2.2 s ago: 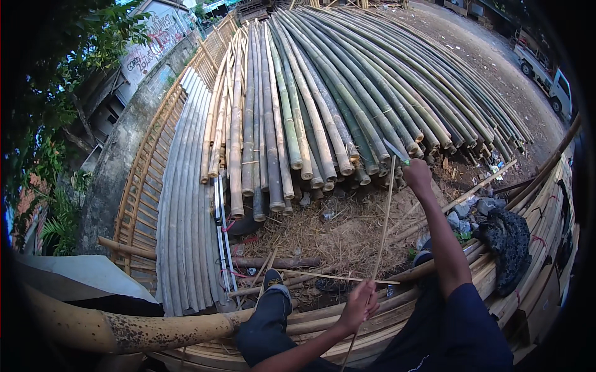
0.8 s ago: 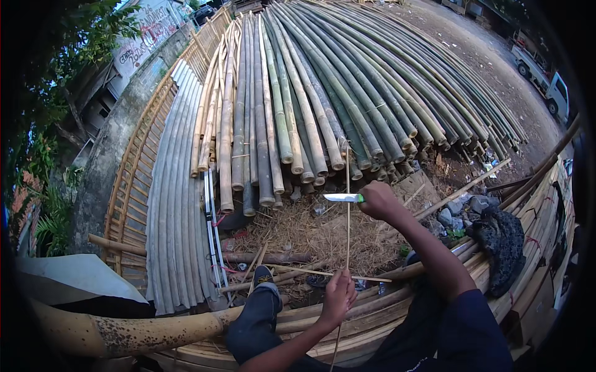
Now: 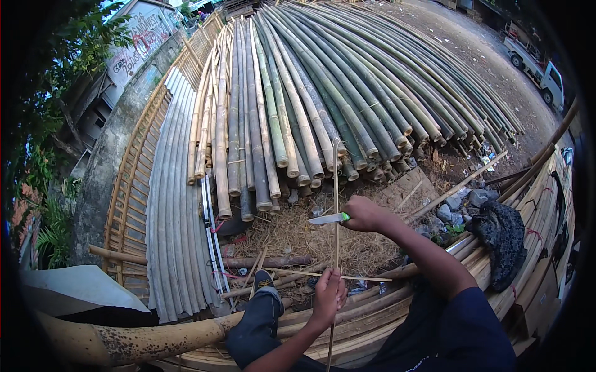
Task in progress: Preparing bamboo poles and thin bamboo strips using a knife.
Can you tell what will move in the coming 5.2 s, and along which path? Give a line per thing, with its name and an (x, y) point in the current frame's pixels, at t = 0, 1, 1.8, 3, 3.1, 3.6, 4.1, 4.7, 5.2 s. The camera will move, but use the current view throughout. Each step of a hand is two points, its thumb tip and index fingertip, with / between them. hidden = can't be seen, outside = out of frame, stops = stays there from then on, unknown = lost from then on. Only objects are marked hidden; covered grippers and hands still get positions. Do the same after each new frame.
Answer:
green-handled knife: (337, 218) (345, 182) (333, 222) (354, 181) (379, 162) (334, 220) (389, 156) (334, 226) (338, 200)
thin bamboo strip: (336, 257) (335, 259) (330, 263) (341, 267) (365, 270) (334, 264) (366, 271) (333, 263) (330, 264)
left hand: (336, 267)/(341, 278) (328, 244)/(341, 257) (329, 241)/(333, 250) (339, 255)/(345, 265) (355, 264)/(360, 276) (330, 243)/(338, 259) (367, 275)/(366, 285) (329, 241)/(335, 257) (323, 240)/(330, 254)
right hand: (343, 219)/(350, 216) (337, 191)/(339, 202) (340, 221)/(344, 219) (363, 181)/(367, 182) (383, 170)/(387, 174) (342, 221)/(350, 218) (395, 163)/(397, 165) (340, 227)/(346, 223) (346, 203)/(353, 205)

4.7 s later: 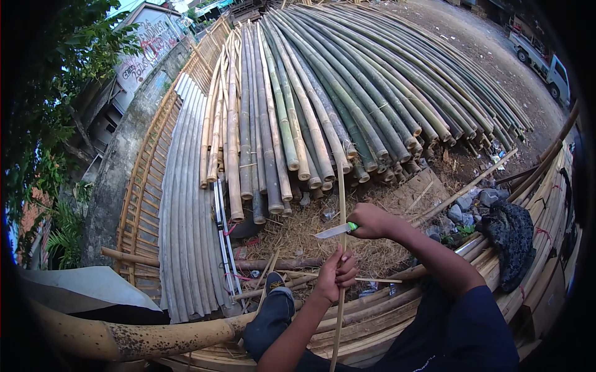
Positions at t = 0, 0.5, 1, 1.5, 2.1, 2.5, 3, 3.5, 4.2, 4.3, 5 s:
green-handled knife: (345, 228) (349, 202) (347, 208) (336, 234) (359, 192) (389, 165) (346, 228) (382, 171) (391, 162) (403, 161) (361, 183)
thin bamboo strip: (343, 264) (340, 265) (346, 268) (337, 267) (348, 268) (350, 270) (341, 263) (349, 269) (361, 268) (359, 268) (350, 266)
left hand: (339, 242)/(344, 258) (333, 241)/(340, 255) (342, 246)/(347, 260) (333, 244)/(340, 256) (347, 246)/(352, 260) (348, 252)/(355, 268) (337, 243)/(345, 249) (342, 253)/(351, 266) (361, 261)/(365, 272) (360, 258)/(365, 269) (350, 246)/(356, 257)
right hand: (350, 228)/(356, 225) (356, 206)/(363, 207) (357, 206)/(363, 206) (346, 231)/(352, 228) (367, 194)/(369, 192) (390, 169)/(396, 172) (355, 230)/(361, 227) (383, 176)/(390, 180) (396, 166)/(400, 170) (398, 164)/(403, 169) (373, 187)/(378, 185)

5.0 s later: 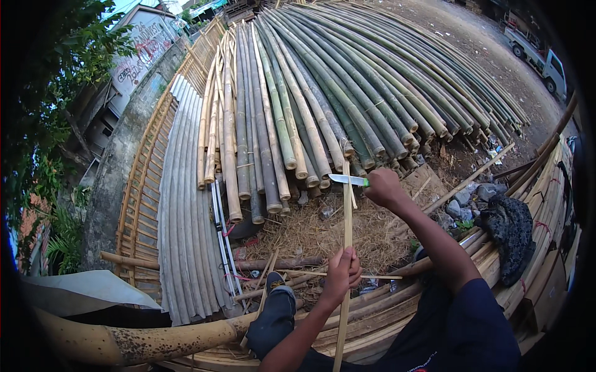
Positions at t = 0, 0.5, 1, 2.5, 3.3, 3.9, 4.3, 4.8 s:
green-handled knife: (357, 180) (353, 208) (350, 196) (358, 195) (353, 207) (396, 156) (361, 191) (345, 201)
thin bamboo strip: (347, 264) (341, 261) (339, 265) (347, 264) (340, 265) (382, 271) (338, 266) (341, 268)
left hand: (347, 244)/(354, 255) (335, 238)/(347, 251) (338, 244)/(342, 253) (351, 249)/(357, 256) (339, 244)/(345, 249) (376, 272)/(376, 278) (339, 241)/(341, 261) (338, 238)/(338, 261)
right hand: (368, 185)/(373, 182) (361, 209)/(369, 207) (362, 192)/(367, 192) (365, 197)/(372, 196) (358, 212)/(366, 209) (391, 162)/(393, 165) (361, 197)/(372, 196) (359, 197)/(362, 196)

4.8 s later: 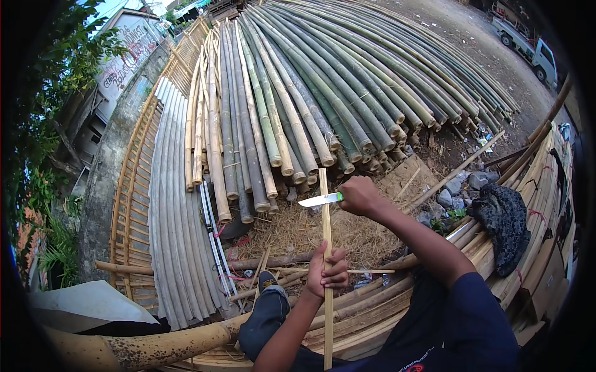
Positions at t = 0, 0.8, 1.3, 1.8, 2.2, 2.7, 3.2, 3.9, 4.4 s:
green-handled knife: (332, 198) (340, 184) (335, 220) (380, 154) (337, 217) (348, 181) (344, 179) (366, 170) (338, 234)
thin bamboo strip: (329, 267) (336, 269) (333, 265) (349, 270) (331, 266) (337, 269) (328, 266) (333, 272) (334, 289)
left hand: (324, 237)/(326, 260) (341, 249)/(345, 261) (331, 241)/(337, 253) (352, 256)/(354, 265) (327, 241)/(337, 257) (332, 240)/(339, 256) (319, 237)/(328, 246) (328, 249)/(338, 256) (328, 256)/(339, 266)
right hand: (345, 193)/(349, 192) (349, 186)/(353, 188) (338, 225)/(345, 221) (378, 158)/(385, 162) (338, 221)/(345, 215) (357, 179)/(360, 178) (342, 190)/(353, 192) (359, 178)/(373, 180) (343, 239)/(352, 233)

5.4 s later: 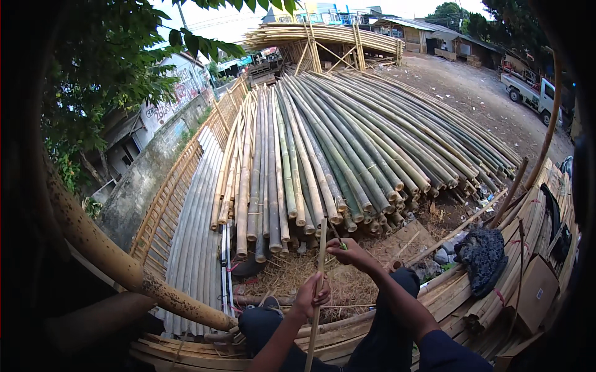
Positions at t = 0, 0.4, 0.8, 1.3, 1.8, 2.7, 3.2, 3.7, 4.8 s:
green-handled knife: (340, 241) (336, 224) (322, 252) (329, 240) (333, 233) (322, 251) (326, 238) (345, 217) (320, 255)
thin bamboo strip: (319, 291) (310, 273) (314, 280) (316, 282) (319, 286) (316, 282) (317, 285) (316, 288) (310, 281)
left hand: (317, 271)/(325, 278) (310, 252)/(316, 254) (313, 258)/(320, 266) (316, 262)/(322, 271) (320, 265)/(325, 273) (314, 259)/(319, 269) (313, 263)/(319, 272) (313, 265)/(322, 272) (313, 262)/(316, 268)
right hand: (329, 245)/(328, 249) (328, 228)/(337, 233) (321, 255)/(328, 253) (332, 240)/(335, 240) (338, 234)/(342, 235) (328, 249)/(331, 248) (328, 241)/(332, 242) (341, 219)/(348, 224) (318, 258)/(325, 257)

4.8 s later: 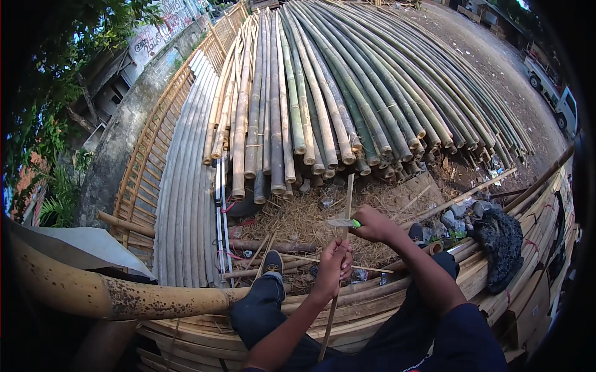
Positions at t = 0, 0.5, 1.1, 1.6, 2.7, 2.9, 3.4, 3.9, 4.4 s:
green-handled knife: (349, 223) (353, 199) (395, 170) (345, 221) (345, 218) (344, 223) (355, 206) (388, 170) (369, 178)
thin bamboo strip: (340, 266) (335, 265) (360, 272) (339, 267) (338, 265) (340, 267) (343, 268) (360, 280) (350, 274)
left hand: (346, 239)/(349, 247) (339, 239)/(341, 246) (365, 257)/(366, 264) (347, 242)/(347, 249) (340, 237)/(345, 244) (340, 241)/(345, 249) (342, 237)/(348, 247) (363, 257)/(365, 267) (354, 251)/(356, 260)
right hand: (347, 228)/(355, 225) (360, 205)/(365, 204) (396, 176)/(398, 181) (351, 222)/(356, 220) (352, 221)/(358, 221) (352, 222)/(357, 219) (355, 212)/(363, 209) (383, 176)/(389, 181) (377, 186)/(381, 188)

